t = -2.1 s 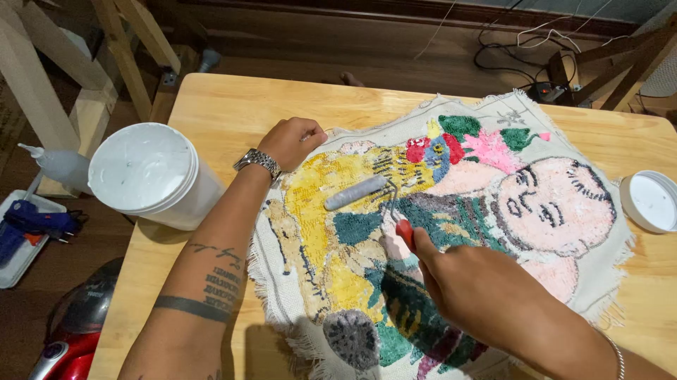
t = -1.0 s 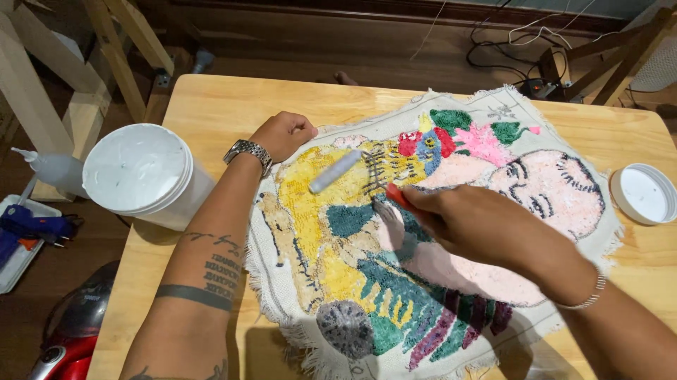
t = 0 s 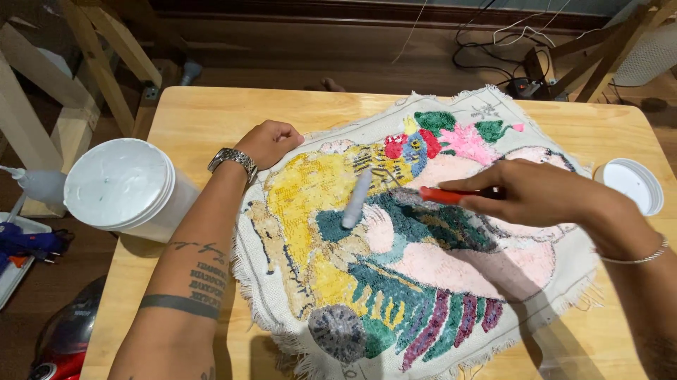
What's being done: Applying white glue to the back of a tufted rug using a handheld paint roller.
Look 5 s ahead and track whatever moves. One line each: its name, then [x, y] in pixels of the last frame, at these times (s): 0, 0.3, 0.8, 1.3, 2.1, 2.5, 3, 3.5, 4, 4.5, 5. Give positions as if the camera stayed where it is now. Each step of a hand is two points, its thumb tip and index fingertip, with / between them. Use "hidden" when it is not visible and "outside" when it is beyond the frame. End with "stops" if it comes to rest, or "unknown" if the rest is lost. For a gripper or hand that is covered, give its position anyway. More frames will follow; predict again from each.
small paint roller with red handle: [358, 198] [394, 185] [375, 186] [419, 181] [391, 175] [368, 179] [390, 158] [404, 160] [425, 157] [408, 164] [405, 161]
right hand: [463, 209]/[450, 196] [536, 182]/[530, 179] [480, 192]/[454, 174] [534, 163]/[510, 153] [491, 148]/[470, 138] [460, 155]/[441, 146] [482, 142]/[464, 133] [495, 129]/[479, 122] [523, 117]/[499, 112] [500, 127]/[478, 117] [499, 125]/[479, 119]

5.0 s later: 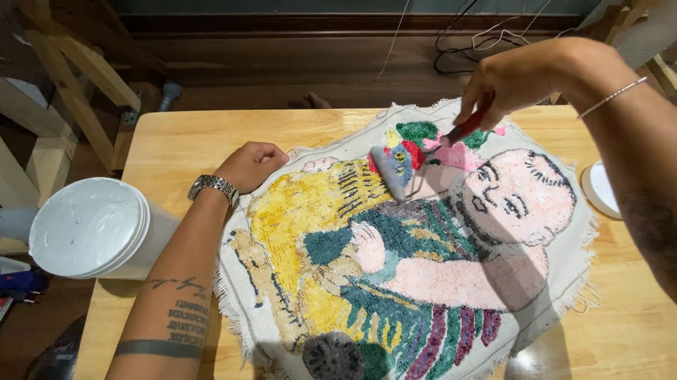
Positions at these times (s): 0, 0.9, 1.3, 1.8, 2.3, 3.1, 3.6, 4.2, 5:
small paint roller with red handle: [388, 173] [308, 198] [310, 194] [301, 199] [274, 209] [294, 195] [135, 240] [141, 245] [114, 249]
white plastic glue tub: [102, 231] [102, 231] [102, 231] [102, 231] [102, 231] [129, 220] [166, 234] [162, 245] [149, 236]
left hand: [287, 159]/[285, 167] [288, 157]/[283, 166] [291, 153]/[284, 162] [282, 152]/[277, 154] [15, 270]/outside [179, 243]/[66, 197] [202, 249]/[83, 211] [209, 257]/[86, 225] [206, 248]/[63, 232]
right hand: [479, 134]/[459, 127] [393, 163]/[376, 154] [391, 155]/[377, 144] [386, 160]/[371, 147] [356, 177]/[346, 167] [418, 201]/[401, 184] [303, 279]/[292, 246] [280, 267]/[261, 239] [285, 299]/[271, 262]

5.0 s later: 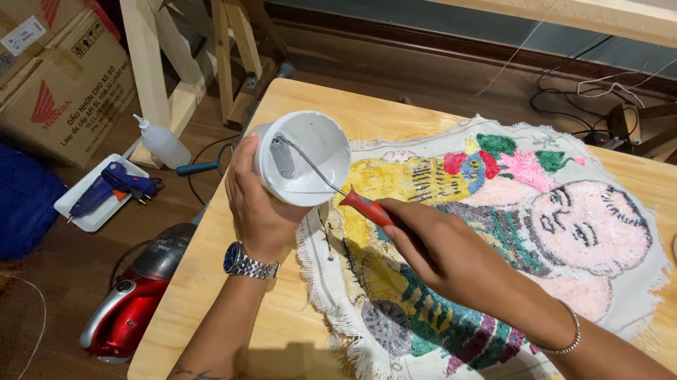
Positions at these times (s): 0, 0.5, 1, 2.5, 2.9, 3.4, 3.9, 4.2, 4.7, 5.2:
small paint roller with red handle: [284, 158] [331, 120] [419, 123] [377, 154] [399, 156] [413, 163] [518, 142] [522, 138] [500, 137] [507, 126]
white plastic glue tub: [299, 160] [301, 149] [291, 142] [283, 132] [283, 131] [284, 132] [288, 133] [297, 131] [288, 116] [256, 122]
left hand: [323, 188]/[256, 138] [325, 179]/[257, 128] [322, 177]/[252, 125] [317, 165]/[247, 116] [317, 165]/[246, 116] [319, 165]/[249, 118] [324, 169]/[255, 122] [332, 169]/[261, 118] [317, 146]/[265, 102] [273, 150]/[229, 106]
right hand: [388, 233]/[379, 206] [433, 230]/[414, 213] [521, 227]/[491, 228] [439, 235]/[437, 220] [467, 239]/[463, 222] [482, 248]/[477, 231] [570, 238]/[556, 230] [568, 222]/[557, 215] [544, 224]/[539, 213] [552, 218]/[551, 203]

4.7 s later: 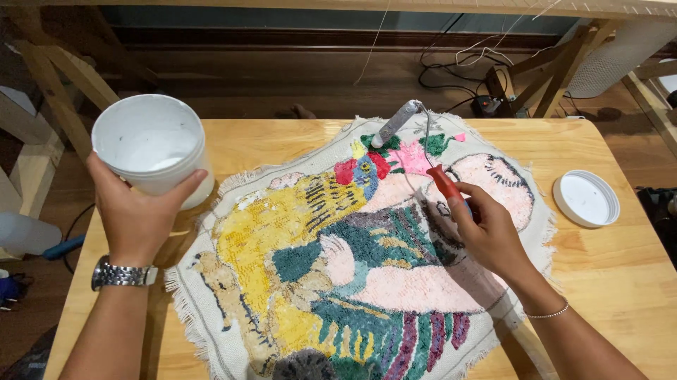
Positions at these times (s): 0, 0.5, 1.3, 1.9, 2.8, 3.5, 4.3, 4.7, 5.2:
small paint roller with red handle: [396, 123] [398, 112] [464, 137] [444, 160] [438, 174] [435, 166] [439, 164] [422, 162] [414, 154]
white plastic glue tub: [154, 151] [122, 164] [207, 158] stops
tufted rug with child and rooster design: [364, 256] [364, 256] [351, 257] [364, 290] [383, 276] stops
left hand: [203, 177]/[118, 142] [152, 192]/[73, 154] [380, 125]/[349, 135] [408, 169]/[397, 172] [414, 164]/[411, 169] [414, 166]/[413, 173] [414, 166]/[412, 175] [418, 167]/[414, 174] [410, 162]/[407, 172]
right hand: [451, 202]/[447, 190] [456, 195]/[454, 179] [539, 217]/[514, 222] [527, 243]/[503, 238] [514, 254]/[497, 249] [513, 252]/[498, 240] [512, 247]/[494, 240] [496, 243]/[479, 235] [484, 240]/[472, 227]

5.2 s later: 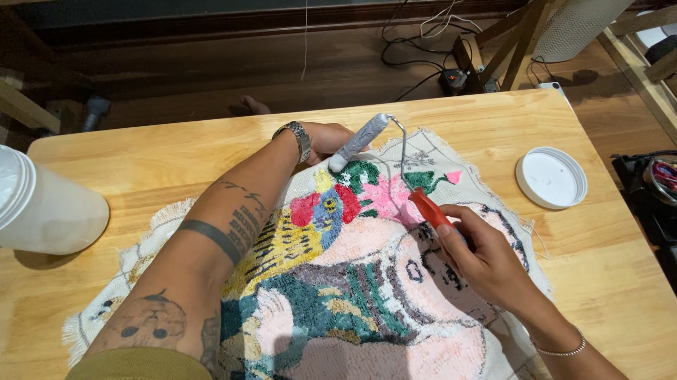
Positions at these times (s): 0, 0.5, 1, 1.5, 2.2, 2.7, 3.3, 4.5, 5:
small paint roller with red handle: [359, 142] [400, 143] [401, 145] [454, 156] [387, 162] [315, 171] [297, 175] [296, 220] [281, 217]
left hand: [367, 148]/[366, 158] [369, 148]/[369, 162] [369, 148]/[371, 160] [369, 147]/[370, 157] [320, 143]/[307, 156] [300, 155]/[299, 155] [300, 152]/[301, 149] [302, 148]/[304, 147] [301, 146]/[301, 149]
right hand: [440, 231]/[430, 217] [479, 233]/[464, 225] [481, 237]/[465, 226] [531, 251]/[512, 251] [473, 241]/[456, 246] [402, 243]/[394, 235] [387, 240]/[383, 230] [394, 269]/[386, 265] [377, 264]/[371, 262]

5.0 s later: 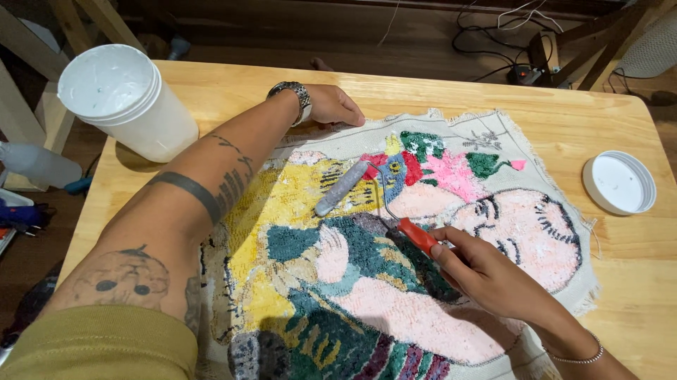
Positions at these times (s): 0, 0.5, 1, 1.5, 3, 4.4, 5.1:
small paint roller with red handle: [342, 188] [342, 182] [352, 168] [405, 173] [328, 188] [345, 193] [349, 187]
right hand: [432, 249]/[422, 247] [430, 243]/[418, 241] [442, 229]/[433, 235] [505, 234]/[491, 239] [433, 184]/[428, 180] [453, 191]/[426, 169] [446, 174]/[426, 159]

